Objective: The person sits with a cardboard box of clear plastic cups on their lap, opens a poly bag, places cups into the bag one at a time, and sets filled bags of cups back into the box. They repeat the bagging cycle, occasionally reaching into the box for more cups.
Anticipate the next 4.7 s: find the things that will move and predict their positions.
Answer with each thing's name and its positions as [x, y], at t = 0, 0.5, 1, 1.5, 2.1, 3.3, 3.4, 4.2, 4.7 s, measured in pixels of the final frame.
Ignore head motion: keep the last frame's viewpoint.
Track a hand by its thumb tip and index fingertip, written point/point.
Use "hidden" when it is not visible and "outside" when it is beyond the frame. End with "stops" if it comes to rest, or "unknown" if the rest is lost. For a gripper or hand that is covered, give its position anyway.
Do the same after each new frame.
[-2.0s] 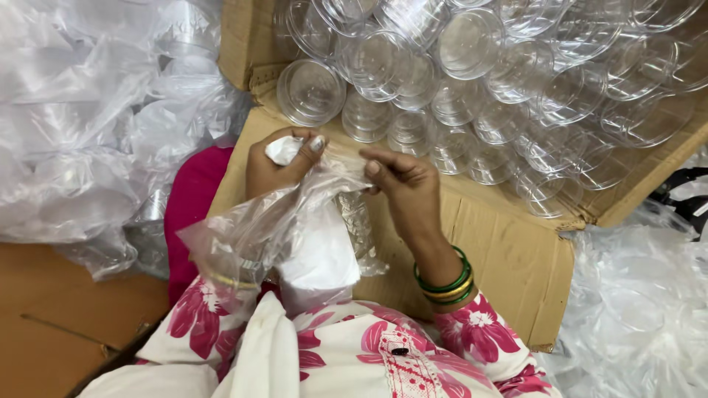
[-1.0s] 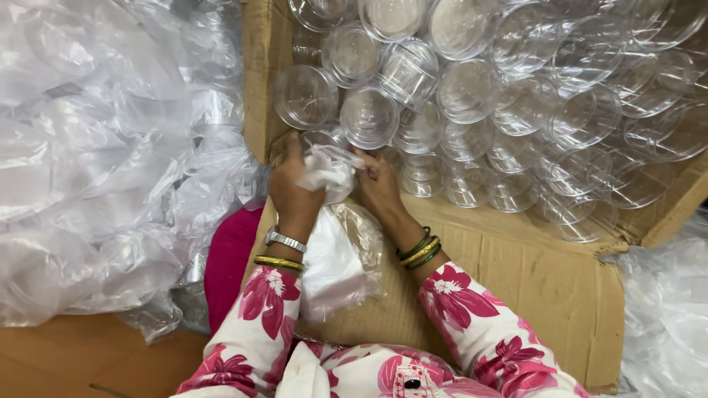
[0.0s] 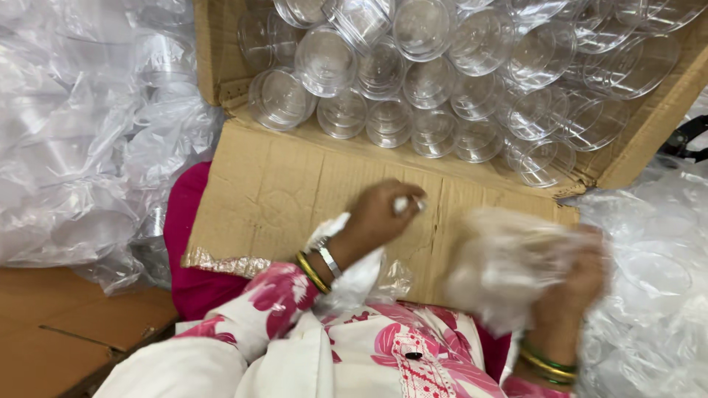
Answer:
bundle of white poly bags: [352, 271] [280, 211] [300, 210] [330, 223] [351, 230] [322, 230] [320, 229] [343, 241] hidden
clear plastic cup: [281, 99] [286, 100] [296, 103] [356, 118] [342, 104] stops
clear poly bag: hidden hidden hidden hidden hidden [359, 189] [361, 184] [379, 195] [359, 249]
clear plastic cup: hidden hidden hidden hidden hidden hidden hidden [390, 155] [377, 240]
left hand: [420, 202]/[422, 192] [296, 125]/[251, 65] [324, 118]/[301, 115] [361, 138]/[341, 111] [338, 136]/[363, 119] [295, 138]/[305, 147] [320, 140]/[317, 143] [361, 135]/[372, 138] [390, 157]/[386, 173]
right hand: [573, 249]/[568, 240] [637, 286]/[653, 283] [609, 236]/[626, 220] [425, 173]/[424, 166] [368, 169]/[370, 166] [459, 143]/[450, 145] [411, 140]/[426, 132] [420, 148]/[420, 138] [401, 201]/[394, 220]

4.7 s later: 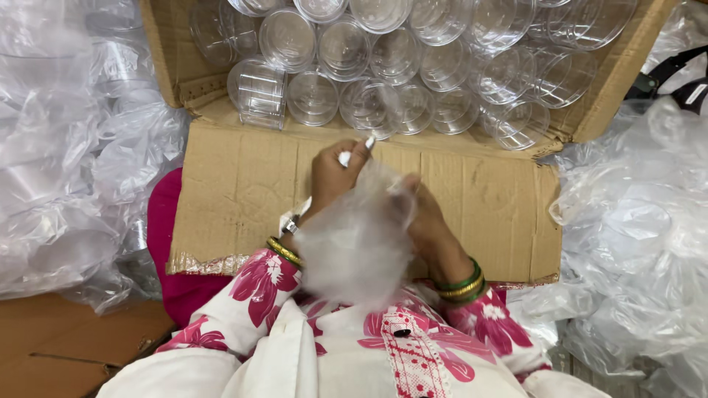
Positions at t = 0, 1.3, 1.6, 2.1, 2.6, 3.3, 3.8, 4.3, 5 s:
bundle of white poly bags: hidden [338, 219] [357, 225] [336, 232] [337, 217] [346, 220] [340, 227] [289, 197] [362, 198]
clear plastic cup: [261, 94] [261, 94] [261, 94] [261, 94] [261, 94] [261, 94] [261, 94] [269, 72] [254, 81]
clear poly bag: [354, 238] [672, 187] hidden hidden hidden hidden hidden hidden hidden
clear poly bag: hidden hidden hidden [371, 206] [384, 142] [401, 162] [512, 204] [641, 195] hidden
clear plastic cup: [368, 105] [368, 105] [368, 105] [368, 105] [368, 105] [402, 140] [539, 204] [641, 190] hidden
left hand: [371, 143]/[369, 159] [346, 148]/[347, 125] [386, 165]/[386, 140] [351, 141]/[350, 148] [349, 123]/[343, 125] [378, 114]/[383, 123] [356, 120]/[348, 107] [293, 88]/[262, 73] [363, 109]/[387, 98]
right hand: [389, 185]/[385, 205] [620, 201]/[669, 191] [495, 187]/[483, 161] [391, 173]/[391, 170] [445, 130]/[454, 118] [434, 121]/[426, 97] [583, 184]/[590, 162] [617, 221]/[659, 207] [426, 154]/[424, 151]

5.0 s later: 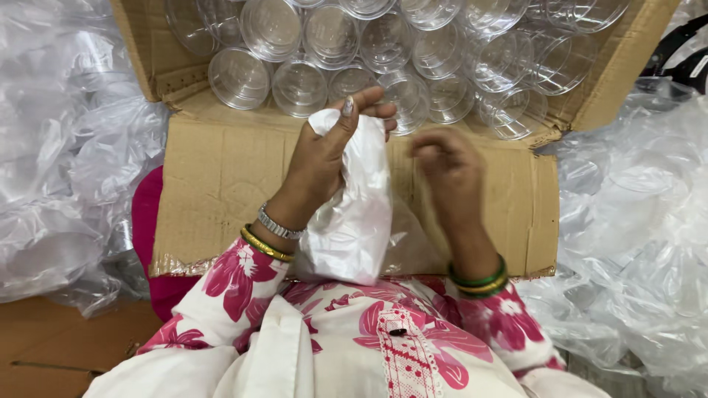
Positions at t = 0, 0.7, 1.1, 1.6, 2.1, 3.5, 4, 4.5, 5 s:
bundle of white poly bags: [352, 199] [332, 224] [331, 228] [355, 204] [350, 222] [347, 197] [336, 195] [335, 189] [370, 125]
clear poly bag: hidden [368, 185] [378, 170] [378, 115] [398, 148] hidden hidden hidden hidden
clear plastic cup: [403, 103] [403, 103] [403, 103] [403, 110] [417, 146] hidden hidden hidden hidden
clear poly bag: hidden hidden hidden hidden hidden hidden [360, 149] [381, 111] [357, 24]
left hand: [350, 106]/[376, 94] [355, 139]/[345, 136] [360, 130]/[360, 160] [379, 102]/[374, 103] [391, 112]/[397, 112] [357, 116]/[348, 110] [323, 97]/[314, 93] [330, 74]/[345, 85] [324, 21]/[327, 23]
right hand: [418, 151]/[416, 148] [389, 145]/[384, 133] [435, 119]/[424, 124] [437, 112]/[445, 92] [447, 116]/[438, 98] [579, 139]/[601, 126] [394, 95]/[410, 91] [453, 29]/[441, 38] outside

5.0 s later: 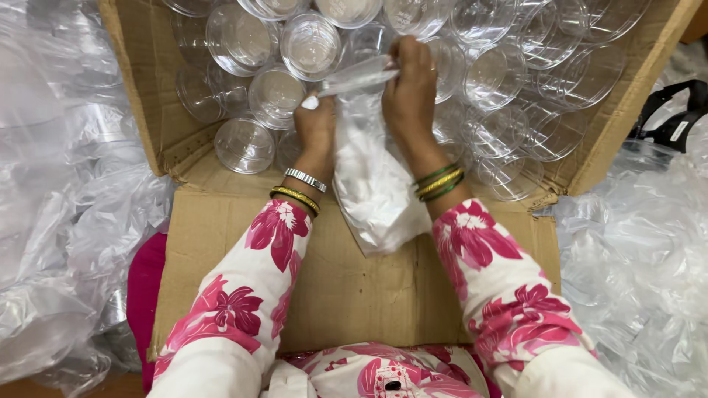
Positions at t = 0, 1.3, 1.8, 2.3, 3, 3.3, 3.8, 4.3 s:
bundle of white poly bags: [374, 182] [368, 270] [361, 264] [361, 259] [364, 270] [366, 274] [368, 284] [357, 244]
clear poly bag: [363, 94] [635, 226] hidden hidden hidden hidden hidden hidden
clear plastic cup: [368, 57] [636, 227] hidden hidden hidden hidden hidden hidden
clear poly bag: hidden hidden hidden hidden hidden hidden [383, 237] [379, 195]
left hand: [330, 88]/[333, 89] [353, 180]/[369, 175] [352, 188]/[352, 178] [338, 193]/[340, 169] [345, 187]/[342, 170] [352, 203]/[345, 187] [358, 193]/[361, 198] [340, 165]/[331, 171]
right hand: [397, 67]/[395, 46] [618, 242]/[648, 230] [583, 180]/[592, 174] [412, 74]/[429, 33] [356, 211]/[363, 202] [411, 201]/[408, 196] [410, 209]/[405, 220] [421, 166]/[431, 160]

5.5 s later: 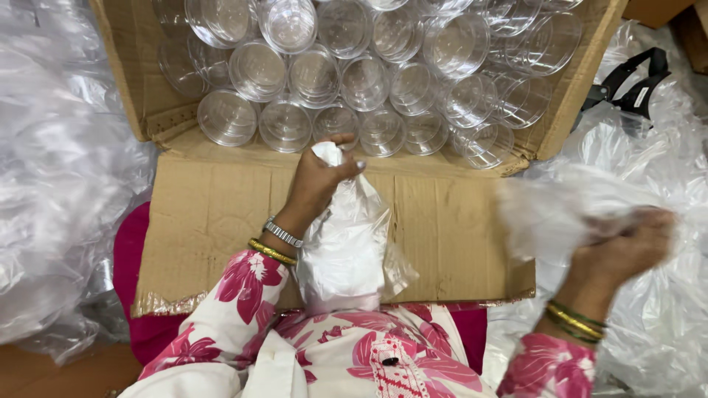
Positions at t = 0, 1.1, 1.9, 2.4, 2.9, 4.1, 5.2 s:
bundle of white poly bags: [343, 238] [334, 226] [328, 219] [330, 250] [324, 269] [336, 269] [362, 246]
clear plastic cup: hidden [350, 12] [356, 129] [363, 141] [363, 141] [427, 269] hidden
clear poly bag: hidden hidden hidden [344, 205] [362, 221] [418, 251] hidden
clear poly bag: hidden hidden hidden hidden hidden [293, 259] [321, 246]
left hand: [358, 163]/[354, 140] [322, 149]/[322, 133] [316, 145]/[310, 123] [320, 182]/[315, 148] [334, 186]/[348, 194] [380, 177]/[381, 174] [388, 164]/[395, 139]
right hand: [658, 217]/[634, 219] outside [346, 144]/[372, 100] [359, 173]/[363, 164] [428, 153]/[421, 163] [442, 203]/[433, 203] [564, 169]/[574, 159]

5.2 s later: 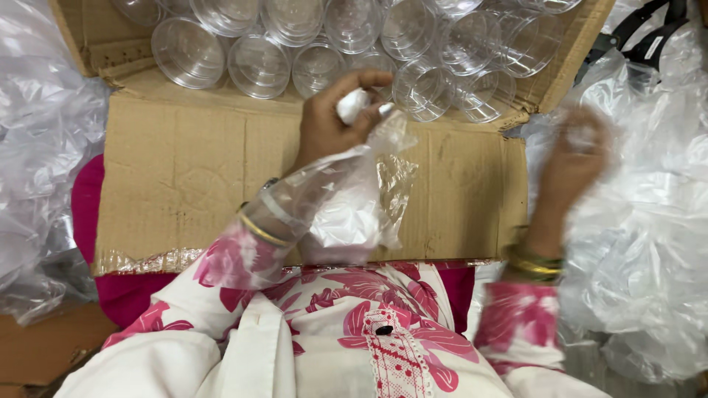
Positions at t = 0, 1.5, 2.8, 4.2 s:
bundle of white poly bags: [348, 199] [370, 178] [337, 173] [326, 158]
clear poly bag: [304, 199] [398, 110] hidden hidden
left hand: [378, 108]/[386, 79] [374, 80]/[368, 83] [326, 90]/[325, 55] [312, 37]/[309, 51]
right hand: [566, 121]/[578, 110] [435, 94]/[436, 94] [576, 126]/[575, 118] outside

